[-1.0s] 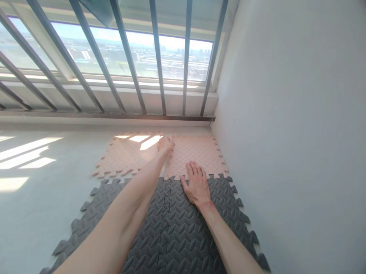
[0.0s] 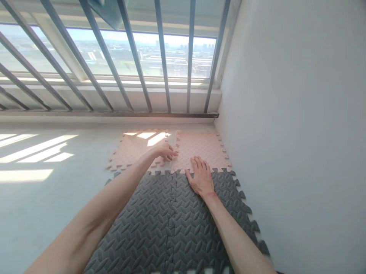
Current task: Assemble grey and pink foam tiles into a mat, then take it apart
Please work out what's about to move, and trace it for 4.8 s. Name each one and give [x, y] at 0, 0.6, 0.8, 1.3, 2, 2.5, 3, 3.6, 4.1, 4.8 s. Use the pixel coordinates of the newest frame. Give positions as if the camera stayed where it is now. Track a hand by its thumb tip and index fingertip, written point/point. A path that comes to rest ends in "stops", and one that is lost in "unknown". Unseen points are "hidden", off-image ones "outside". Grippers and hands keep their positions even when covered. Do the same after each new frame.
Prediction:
pink foam edge strip: [176, 150] [172, 142] [174, 145] [179, 145] [80, 164] outside stops
left hand: [180, 157]/[174, 154] [174, 153]/[170, 152] [175, 157]/[173, 153] [174, 163]/[172, 153] unknown
right hand: [188, 170]/[191, 159] [188, 170]/[191, 159] [188, 170]/[191, 159] [188, 170]/[191, 159] [188, 171]/[191, 160] [188, 171]/[190, 160] [188, 171]/[191, 160] [188, 170]/[191, 160] [188, 171]/[190, 160] [182, 173]/[176, 163]

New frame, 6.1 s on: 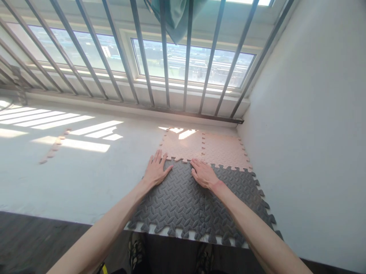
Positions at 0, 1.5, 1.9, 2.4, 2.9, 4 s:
left hand: [172, 166]/[167, 153] [167, 167]/[164, 155] [166, 167]/[164, 156] [166, 166]/[165, 155] [163, 166]/[162, 155] [171, 167]/[165, 154]
right hand: [193, 170]/[190, 162] [169, 167]/[170, 159] [167, 166]/[166, 159] [169, 165]/[169, 158] [183, 165]/[180, 157] [193, 171]/[195, 160]

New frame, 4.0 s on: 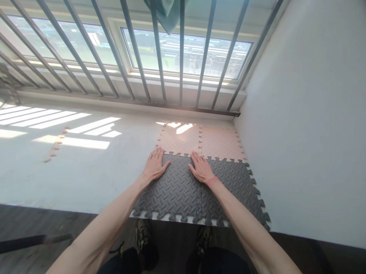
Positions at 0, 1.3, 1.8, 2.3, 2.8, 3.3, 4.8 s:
left hand: [169, 161]/[164, 149] [164, 160]/[163, 151] [164, 160]/[163, 151] [164, 160]/[163, 150] [163, 160]/[160, 149] [164, 160]/[163, 150] [172, 197]/[174, 181]
right hand: [190, 164]/[193, 154] [196, 142]/[198, 136] [195, 134]/[198, 131] [193, 133]/[198, 128] [165, 150]/[166, 141] [194, 154]/[199, 145] [182, 173]/[184, 160]

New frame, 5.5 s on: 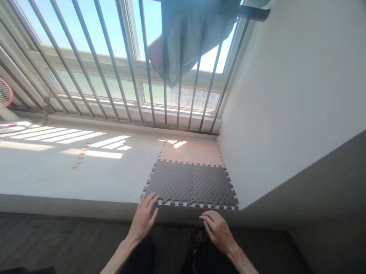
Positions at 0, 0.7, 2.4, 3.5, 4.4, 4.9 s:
pink foam tile: [176, 151] [176, 151] [177, 151] [177, 144] [176, 144] [177, 141]
left hand: [156, 207]/[159, 196] [130, 228]/[135, 222] [167, 149]/[162, 150] [170, 144]/[165, 140] [168, 146]/[163, 143] [166, 144]/[163, 142]
right hand: [206, 221]/[200, 217] [213, 241]/[210, 242] [194, 159]/[192, 156] [191, 154]/[190, 149] [168, 168]/[165, 165] [164, 171]/[163, 164]

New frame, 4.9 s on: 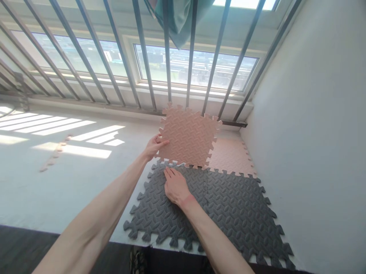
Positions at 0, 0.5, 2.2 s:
right hand: [166, 183]/[165, 171] [188, 181]/[191, 170] [189, 183]/[191, 172]

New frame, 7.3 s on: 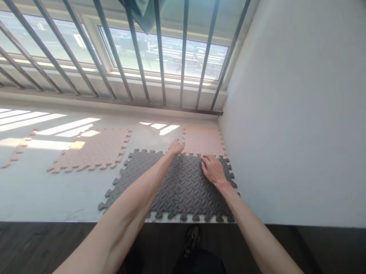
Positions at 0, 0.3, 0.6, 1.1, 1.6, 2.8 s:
pink foam tile: [204, 142] [204, 141] [205, 135] [206, 132] [208, 133] hidden
right hand: [203, 162]/[200, 158] [197, 168]/[196, 161] [195, 168]/[195, 159] [196, 168]/[195, 160] [196, 168]/[195, 160] [205, 166]/[210, 157]

